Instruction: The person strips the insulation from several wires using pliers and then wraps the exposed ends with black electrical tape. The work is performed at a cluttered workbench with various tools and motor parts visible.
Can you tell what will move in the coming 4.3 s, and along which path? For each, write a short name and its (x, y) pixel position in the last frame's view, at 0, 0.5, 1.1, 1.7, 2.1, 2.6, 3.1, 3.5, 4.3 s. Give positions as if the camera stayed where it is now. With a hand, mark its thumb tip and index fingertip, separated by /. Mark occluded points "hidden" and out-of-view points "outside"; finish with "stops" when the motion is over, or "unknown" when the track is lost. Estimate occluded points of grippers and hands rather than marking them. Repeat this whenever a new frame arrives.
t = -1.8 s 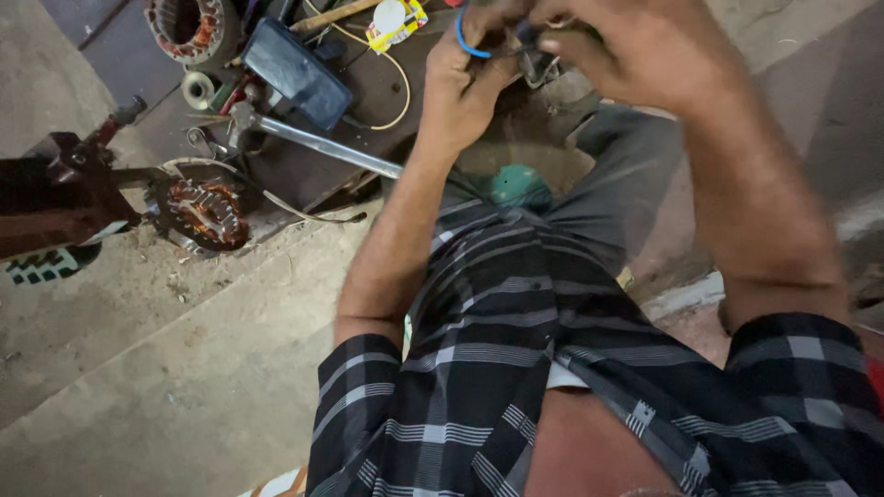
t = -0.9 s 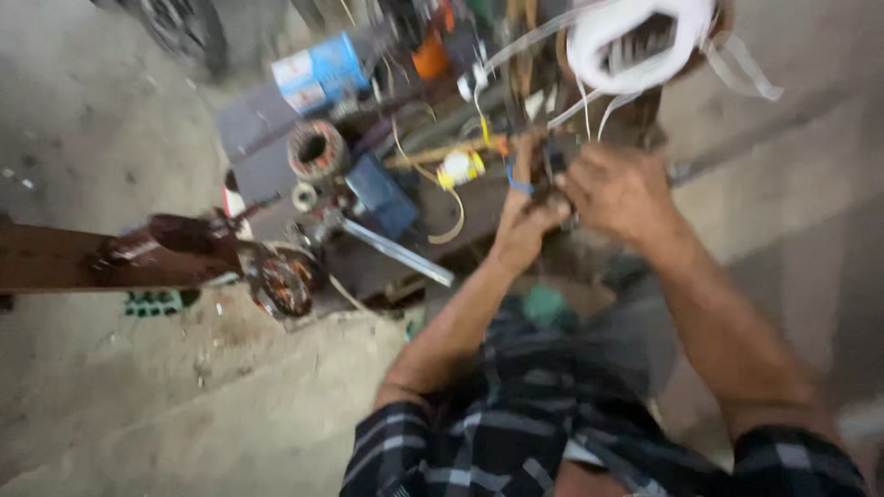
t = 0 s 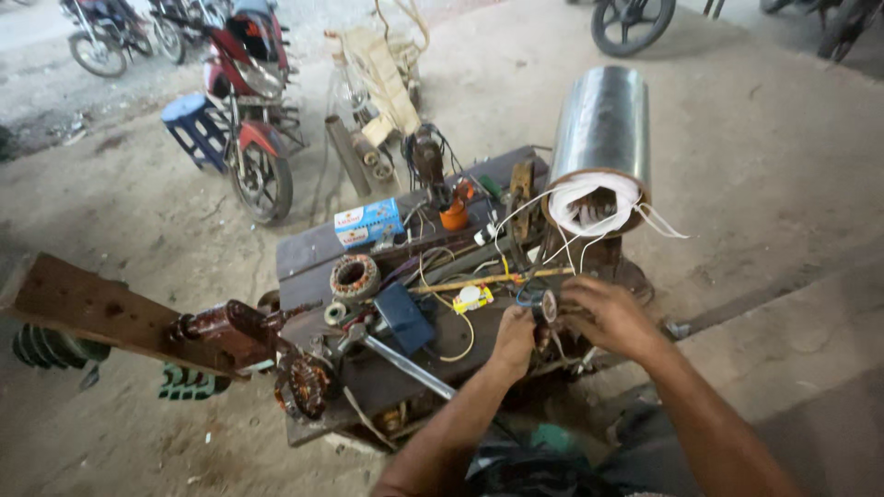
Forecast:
roll of black electrical tape: (544, 306) (537, 306) (529, 305) (553, 301) (571, 299) (559, 304) (568, 341) (562, 351) (571, 348)
blue wire: (524, 301) (519, 297) (516, 295) (528, 290) (537, 266) (537, 292) (548, 320) (547, 318) (552, 324)
left hand: (540, 303)/(551, 311) (537, 314)/(549, 280) (530, 305)/(538, 309) (547, 315)/(549, 271) (559, 303)/(562, 290) (544, 313)/(558, 304) (559, 334)/(567, 311) (555, 342)/(567, 346) (565, 344)/(567, 326)
right hand: (565, 315)/(561, 297) (547, 297)/(561, 296) (559, 303)/(546, 290) (559, 297)/(566, 289) (596, 297)/(580, 283) (571, 315)/(574, 304) (586, 328)/(580, 323) stops

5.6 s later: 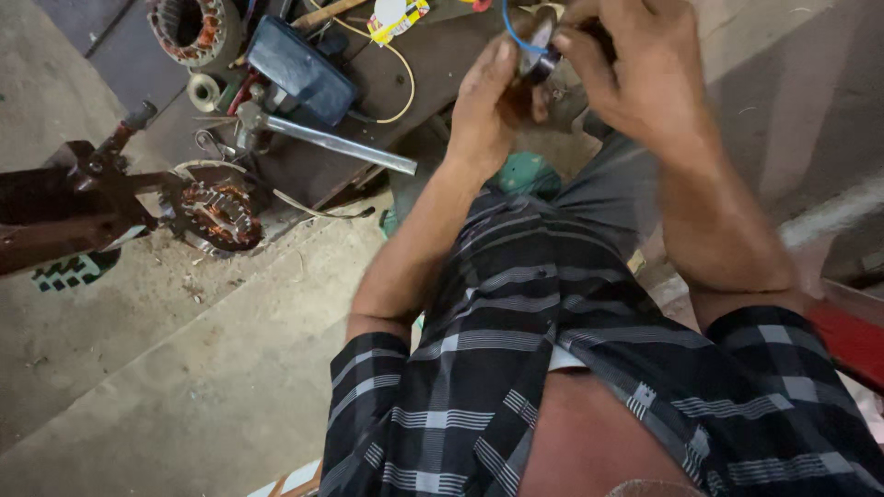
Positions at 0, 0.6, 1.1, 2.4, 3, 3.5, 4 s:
roll of black electrical tape: (539, 48) (551, 70) (554, 92) (594, 92) (565, 78) (558, 79) (559, 63)
blue wire: (512, 32) (498, 17) hidden (460, 24) stops
left hand: (504, 53)/(532, 25) (538, 66)/(544, 32) (526, 63)/(537, 15) (534, 84)/(544, 38) (524, 55)/(530, 35) (525, 76)/(513, 49) outside
right hand: (575, 34)/(585, 24) (592, 38)/(605, 18) (556, 72)/(556, 68) (613, 79)/(601, 40) (577, 48)/(573, 24) (567, 41)/(562, 18) (559, 34)/(539, 3)

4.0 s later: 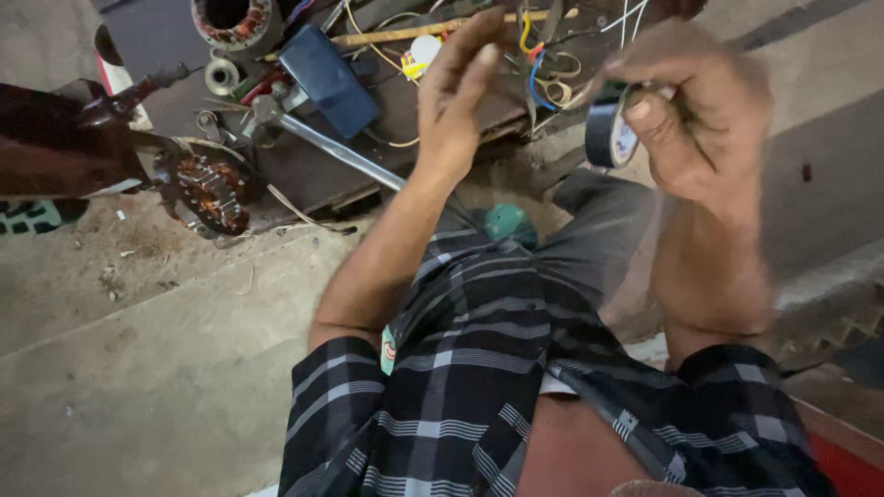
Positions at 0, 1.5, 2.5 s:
roll of black electrical tape: (610, 124) (656, 60) (579, 86)
white lead wire: (622, 17) (599, 16) (611, 44)
left hand: (490, 63)/(498, 33) (531, 72)/(537, 33) (544, 80)/(553, 57)
right hand: (616, 104)/(605, 79) (689, 26)/(671, 16) (586, 50)/(574, 41)

